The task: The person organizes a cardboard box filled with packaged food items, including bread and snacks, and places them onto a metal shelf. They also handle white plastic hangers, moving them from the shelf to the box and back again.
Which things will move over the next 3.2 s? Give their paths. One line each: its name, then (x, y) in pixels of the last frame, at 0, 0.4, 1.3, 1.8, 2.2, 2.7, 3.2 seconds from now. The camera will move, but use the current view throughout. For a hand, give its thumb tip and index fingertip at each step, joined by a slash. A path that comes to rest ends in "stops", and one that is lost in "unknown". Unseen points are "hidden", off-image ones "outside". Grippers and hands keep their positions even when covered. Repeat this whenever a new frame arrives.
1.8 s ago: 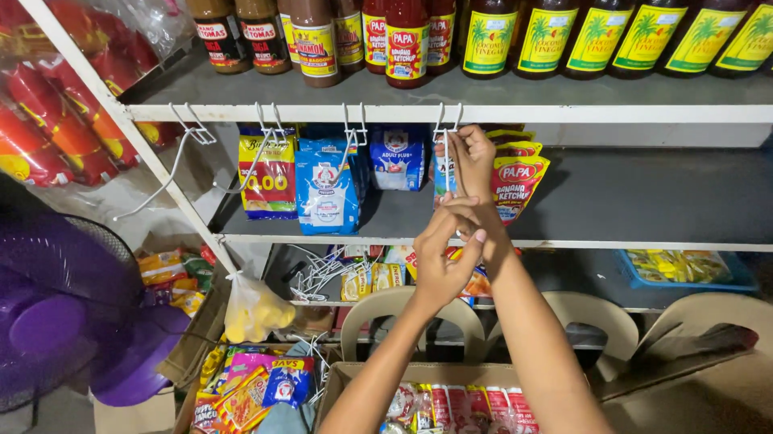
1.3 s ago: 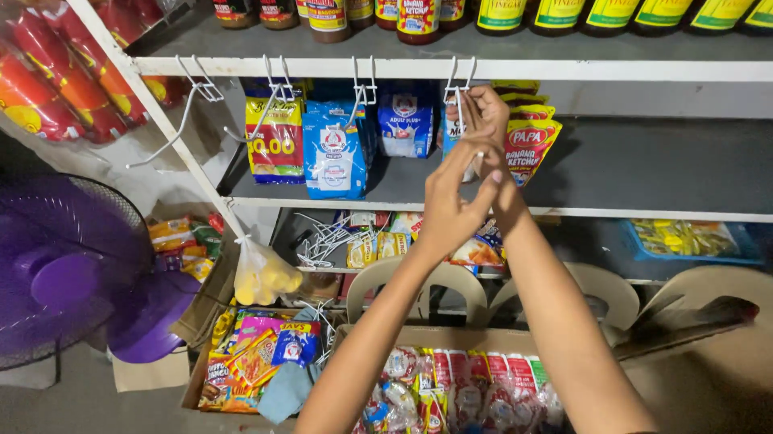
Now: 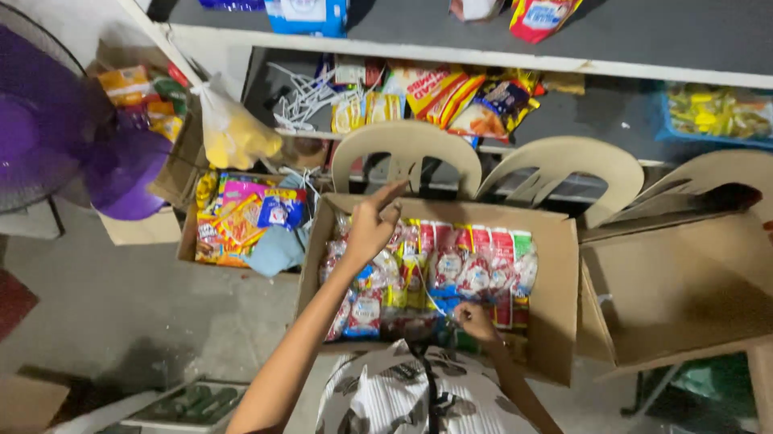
white wire hanger hook: (431, 298) (433, 300) (449, 307) (533, 203) (632, 150) outside outside
left hand: (395, 206)/(401, 176) (392, 302)/(396, 288) (418, 300)/(411, 287) (470, 188)/(477, 188) (550, 107)/(546, 71) (542, 17)/outside (529, 41)/outside
right hand: (458, 310)/(455, 311) (451, 321)/(448, 317) (496, 295)/(483, 291) (561, 216)/(558, 194) (627, 151)/(590, 151) outside outside

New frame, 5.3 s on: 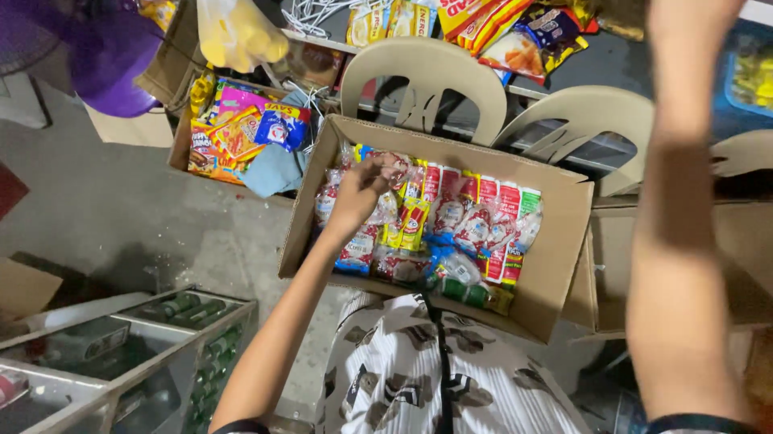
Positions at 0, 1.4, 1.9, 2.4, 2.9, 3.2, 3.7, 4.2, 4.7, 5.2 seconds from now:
red-white-blue food bag: (401, 265) (383, 259) (319, 257) (278, 260) (272, 278) (299, 284) (342, 314) (383, 403) (586, 405) (682, 370)
red-white-blue food bag: (359, 247) (359, 247) (366, 247) (373, 246) (379, 245) (405, 255) (446, 306) (473, 328) (651, 309) (746, 274)
left hand: (388, 177)/(393, 162) (375, 288)/(377, 280) (330, 260)/(317, 248) (286, 263)/(272, 250) (272, 255)/(290, 242) (313, 251)/(317, 230) (365, 261)/(377, 233) (419, 317)/(432, 303) (568, 326)/(573, 304) (643, 287)/(632, 263)

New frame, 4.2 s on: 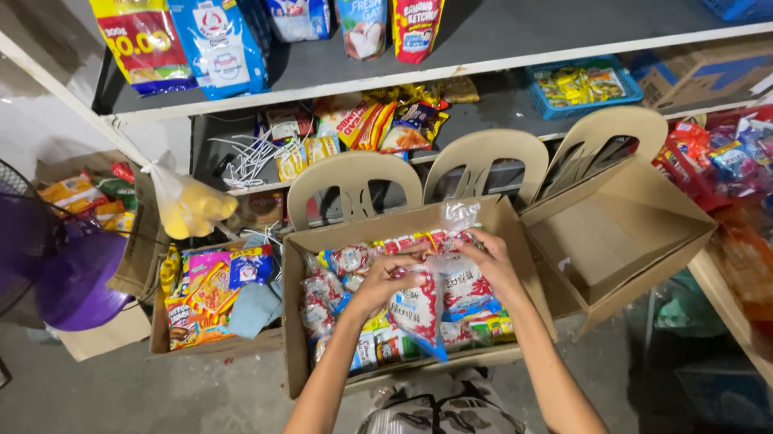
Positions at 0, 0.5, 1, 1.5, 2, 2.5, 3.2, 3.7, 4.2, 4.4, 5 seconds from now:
red-white-blue food bag: (418, 309) (528, 280) (558, 236) (535, 178) (480, 85) (489, 69) (481, 70) (538, 81) (540, 22) outside outside
red-white-blue food bag: (466, 280) (559, 202) (586, 154) (574, 105) (528, 58) outside outside outside stops
left hand: (423, 282)/(427, 271) (530, 251)/(526, 239) (557, 202)/(544, 196) (548, 140)/(537, 144) (454, 63)/(460, 66) (454, 39)/(458, 40) (458, 39)/(455, 37) (550, 50)/(508, 9) (562, 31)/outside (513, 66)/(505, 20) (490, 98)/(492, 35)
right hand: (457, 245)/(456, 239) (558, 181)/(552, 175) (611, 122)/(616, 96) (618, 73)/(585, 61) (559, 64)/(556, 49) (495, 9)/outside (455, 18)/(456, 6) (548, 64)/(520, 32) (567, 6)/outside outside outside

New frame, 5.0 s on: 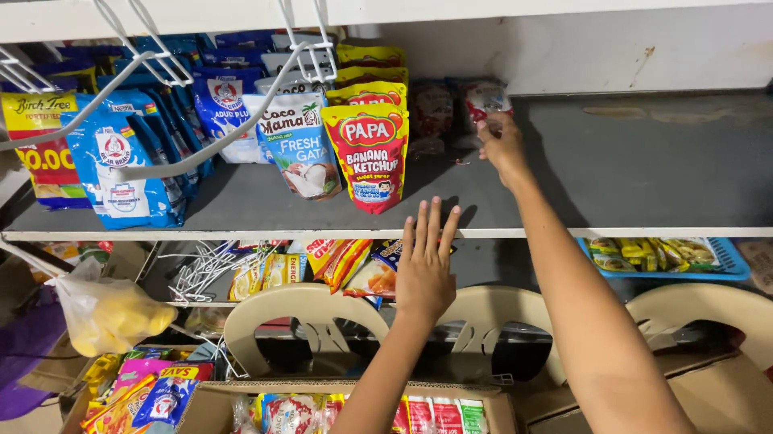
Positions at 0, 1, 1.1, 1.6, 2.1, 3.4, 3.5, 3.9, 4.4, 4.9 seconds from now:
red-white-blue food bag: outside outside outside outside outside outside outside outside outside (355, 277)
red-white-blue food bag: (381, 419) (381, 419) (381, 419) (381, 419) (381, 419) outside outside outside outside (584, 335)
left hand: (452, 273)/(452, 205) outside/(336, 423) outside outside outside outside outside outside outside (356, 423)/(341, 393)
right hand: (479, 123)/(484, 120) (475, 302)/(477, 269) (453, 349)/(450, 316) outside outside outside outside outside outside (659, 397)/(691, 396)

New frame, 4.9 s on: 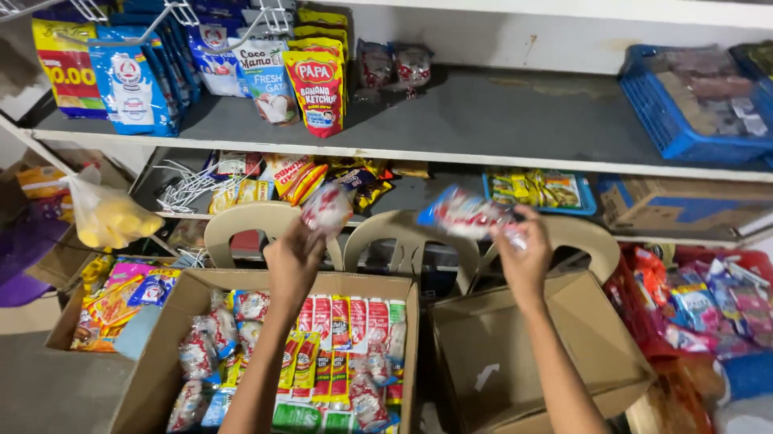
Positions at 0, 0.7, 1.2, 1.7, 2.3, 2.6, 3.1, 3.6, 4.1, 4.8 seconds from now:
red-white-blue food bag: (326, 210) (397, 128) (398, 111) (414, 119) (429, 106) (504, 86) (524, 106) (502, 86) stops
red-white-blue food bag: (471, 216) (464, 148) (463, 129) (466, 89) (460, 84) stops
left hand: (324, 239)/(315, 224) (395, 152)/(385, 154) (398, 137)/(391, 139) (403, 135)/(396, 137) (428, 133)/(423, 127) (475, 148)/(482, 127) (455, 175)/(463, 139) (442, 175)/(463, 139) (441, 176)/(460, 138) (342, 314)/(346, 284)
right hand: (494, 229)/(510, 229) (463, 169)/(466, 152) (471, 138)/(474, 122) (464, 111)/(463, 92) (450, 118)/(462, 96) (499, 121)/(509, 104) (526, 115)/(543, 95) (499, 100)/(507, 79) (500, 100)/(533, 94) (468, 195)/(481, 163)

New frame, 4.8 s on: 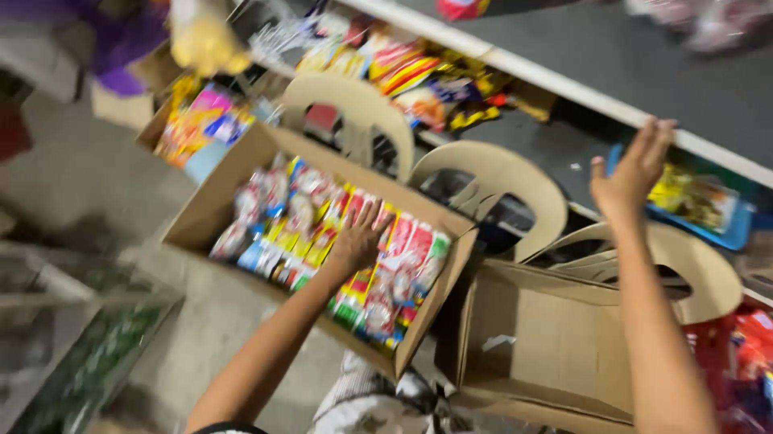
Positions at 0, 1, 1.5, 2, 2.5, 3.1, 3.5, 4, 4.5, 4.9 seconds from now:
red-white-blue food bag: (378, 316) (378, 316) (307, 252) (276, 247) (275, 245) (281, 244) (367, 223) (460, 111) (503, 4) outside
red-white-blue food bag: (312, 183) (312, 183) (312, 183) (313, 177) (327, 223) (349, 288) (431, 258) (570, 152) (604, 28) (603, 23)
left hand: (375, 239)/(391, 209) (313, 307)/(316, 301) (290, 247)/(302, 251) (253, 241)/(258, 245) (259, 238)/(245, 233) (266, 240)/(255, 236) (335, 221)/(333, 216) (444, 145)/(425, 138) (505, 54)/(498, 1) (514, 35)/outside
right hand: (591, 157)/(638, 119) (369, 268)/(369, 262) (286, 248)/(291, 240) (319, 186)/(331, 163) (322, 232)/(331, 226) (350, 291)/(358, 275) (438, 278)/(443, 280) (586, 207)/(586, 210) (603, 72)/(639, 38) (598, 66)/(633, 31)

